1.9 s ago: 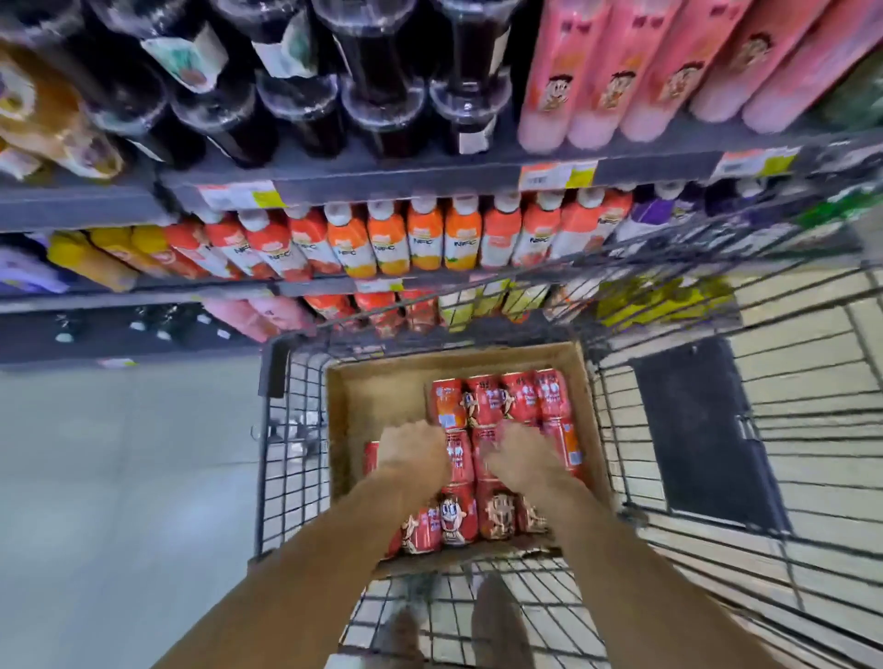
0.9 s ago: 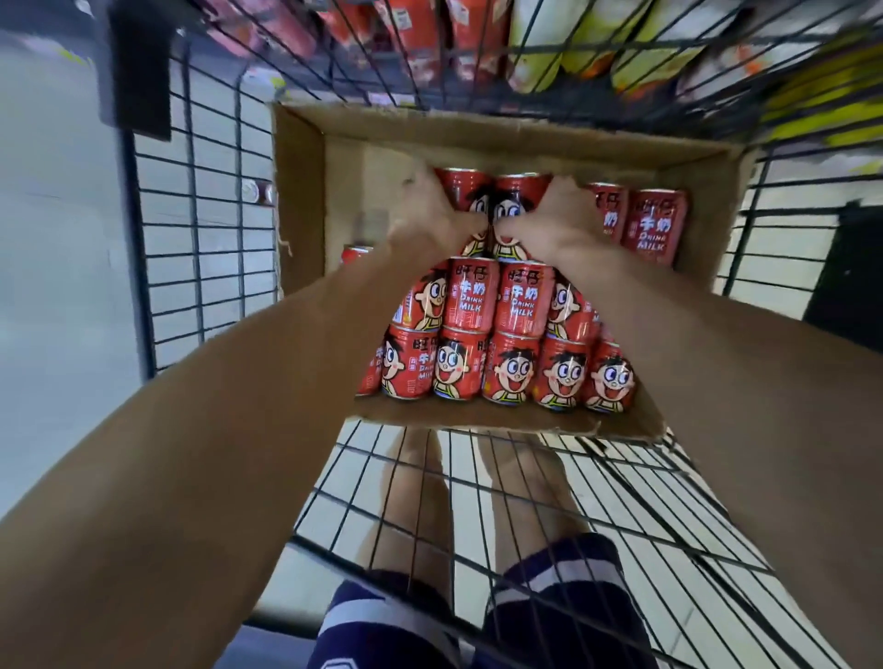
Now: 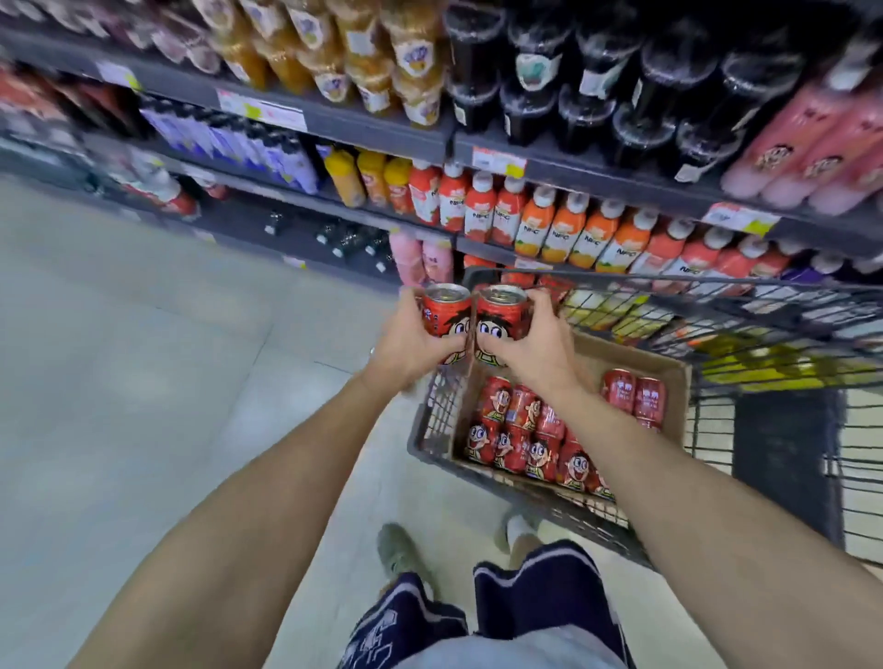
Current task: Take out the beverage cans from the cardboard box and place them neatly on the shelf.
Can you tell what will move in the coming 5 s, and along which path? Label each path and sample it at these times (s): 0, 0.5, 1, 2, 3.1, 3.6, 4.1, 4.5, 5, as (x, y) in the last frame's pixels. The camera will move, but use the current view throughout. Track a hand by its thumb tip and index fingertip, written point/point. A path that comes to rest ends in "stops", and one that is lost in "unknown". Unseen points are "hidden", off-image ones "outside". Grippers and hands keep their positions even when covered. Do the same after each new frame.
red milk drink can: (446, 320) (35, 230) outside outside outside outside outside outside outside
red milk drink can: (501, 323) (136, 222) outside outside outside outside outside outside outside
left hand: (468, 340)/(435, 302) (157, 238)/(95, 177) outside outside outside outside outside outside outside
right hand: (478, 334)/(517, 298) (184, 238)/(247, 159) (14, 29)/outside outside outside outside outside outside outside

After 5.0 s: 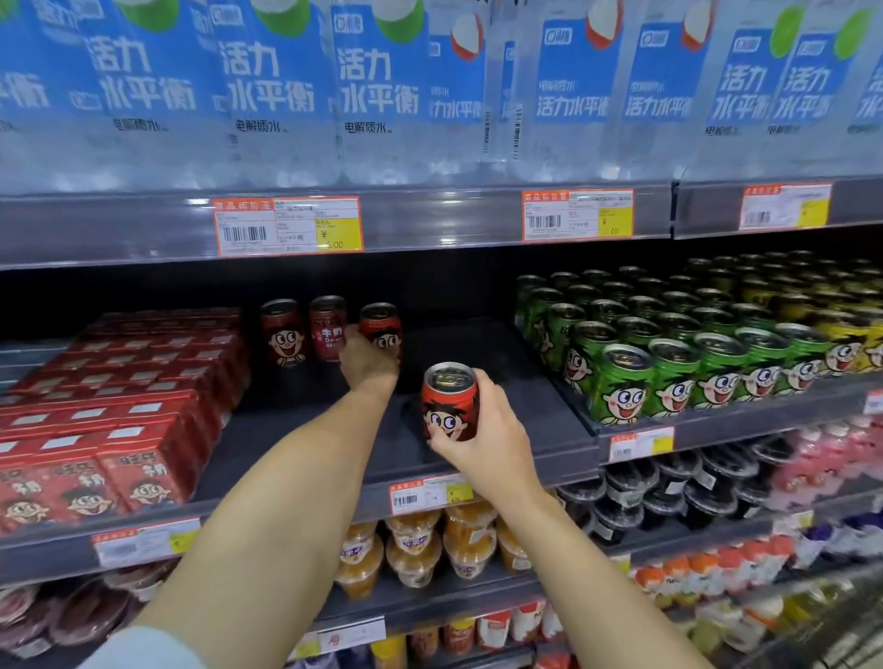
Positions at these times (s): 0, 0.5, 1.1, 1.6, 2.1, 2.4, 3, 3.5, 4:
red milk drink can: (450, 403) (451, 404) (450, 403) (450, 404) (451, 405) (448, 393) (437, 347) (431, 333) (426, 322)
left hand: (393, 345)/(364, 332) (393, 332)/(353, 322) (395, 331)/(353, 319) (397, 434)/(371, 414) (393, 441)/(373, 418) stops
right hand: (431, 423)/(467, 366) (432, 425)/(467, 367) (432, 426)/(466, 368) (431, 424)/(473, 370) (431, 422)/(475, 366) (429, 409)/(472, 360) (422, 356)/(452, 322) (417, 341)/(448, 307) (412, 331)/(439, 300)

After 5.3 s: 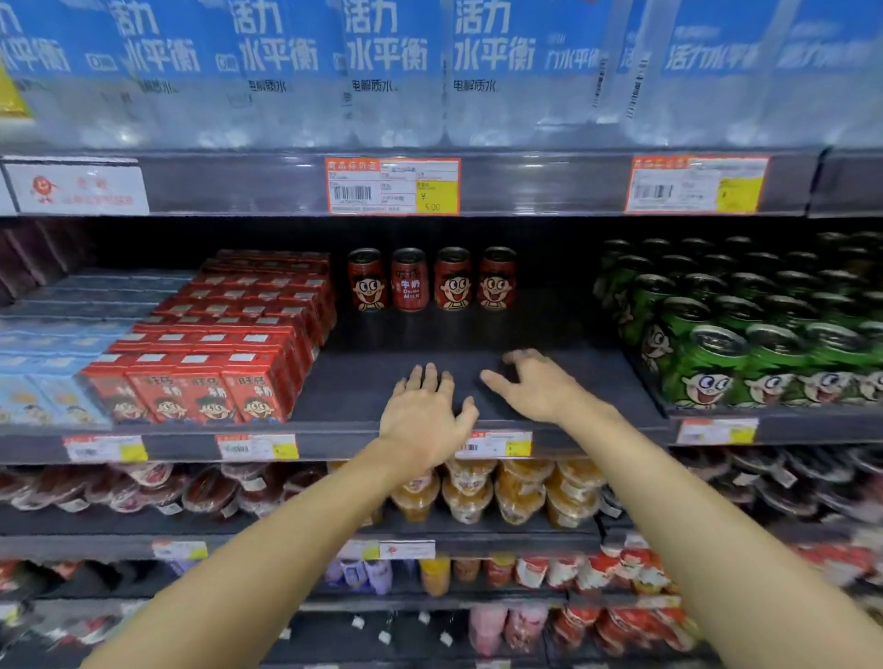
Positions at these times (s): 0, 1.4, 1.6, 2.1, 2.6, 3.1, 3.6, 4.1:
left hand: (467, 398)/(444, 369) outside/(456, 657) outside outside outside outside outside outside
right hand: (482, 371)/(506, 356) outside outside outside unknown

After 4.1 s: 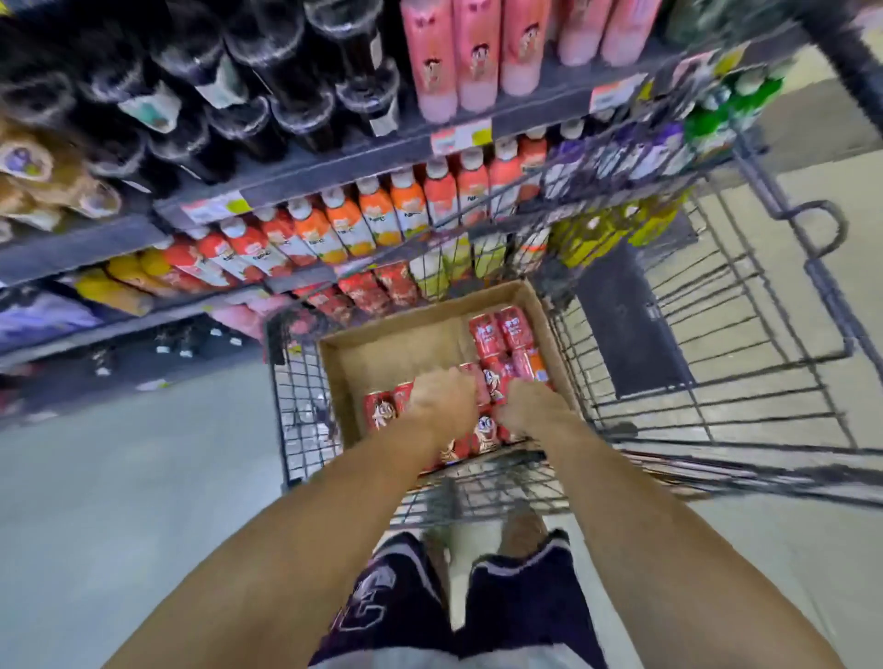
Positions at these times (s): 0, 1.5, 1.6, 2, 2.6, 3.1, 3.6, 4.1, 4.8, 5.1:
red milk drink can: (486, 335) (466, 329) (459, 331) (372, 384) outside outside outside outside outside outside
red milk drink can: (515, 327) (496, 322) (489, 319) (419, 359) (10, 622) outside outside outside outside outside
left hand: (469, 397)/(463, 396) (480, 322)/(460, 333) (472, 323)/(455, 336) (398, 374)/(361, 375) outside outside outside outside outside outside
right hand: (496, 410)/(508, 406) (488, 331)/(505, 308) (478, 330)/(499, 308) (403, 380)/(423, 344) outside/(11, 516) outside outside outside outside outside

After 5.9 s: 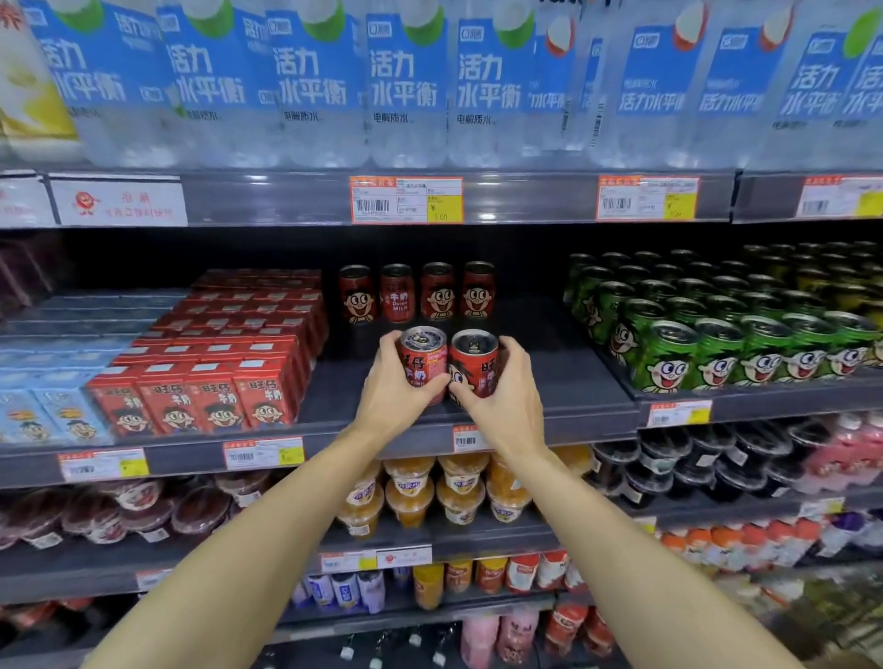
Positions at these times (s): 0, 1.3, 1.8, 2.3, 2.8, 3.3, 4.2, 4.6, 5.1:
red milk drink can: (424, 363) (426, 362) (426, 362) (428, 361) (429, 361) (424, 358) (373, 327) (357, 311) (354, 307)
red milk drink can: (473, 366) (507, 310) (515, 293) stops
left hand: (448, 376)/(408, 335) (446, 374)/(398, 333) (446, 372)/(401, 332) (448, 372)/(403, 331) (450, 371)/(407, 333) (445, 372)/(399, 335) (394, 337)/(350, 317) (377, 317)/(334, 303) (376, 314)/(328, 298)
right hand: (451, 381)/(497, 340) (489, 317)/(529, 294) (499, 298)/(536, 276) (499, 294)/(535, 270) (492, 307)/(531, 291) (455, 373)/(477, 380) (442, 384)/(470, 377) (443, 391)/(474, 402) (442, 390)/(474, 402)

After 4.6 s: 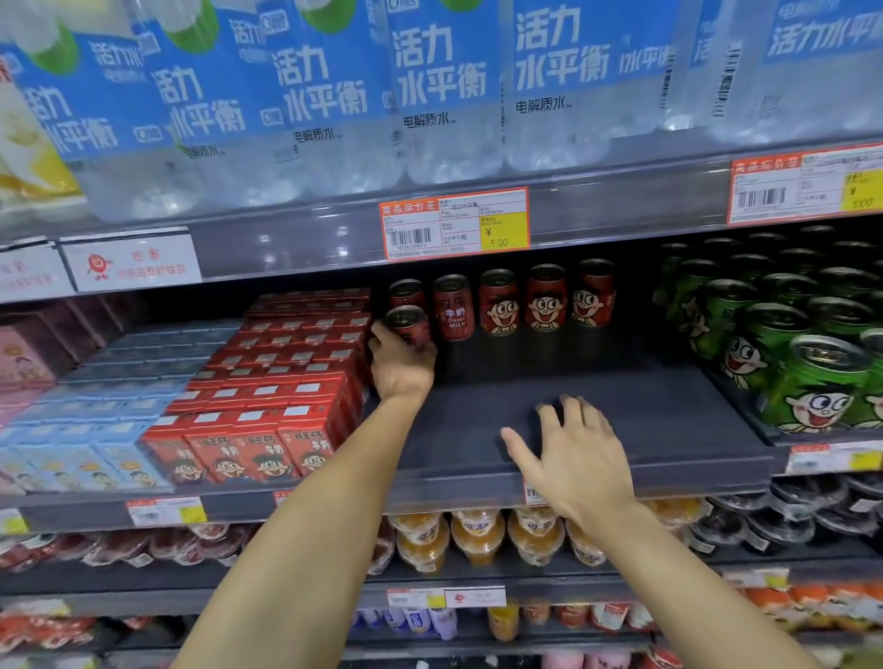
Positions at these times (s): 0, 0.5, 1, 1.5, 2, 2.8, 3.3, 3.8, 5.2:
left hand: (431, 340)/(384, 327) (430, 335)/(378, 320) (483, 414)/(447, 395) (513, 469)/(487, 434) outside outside unknown
right hand: (510, 430)/(548, 437) (509, 430)/(548, 437) (509, 429)/(545, 429) (528, 481)/(549, 426) outside outside unknown

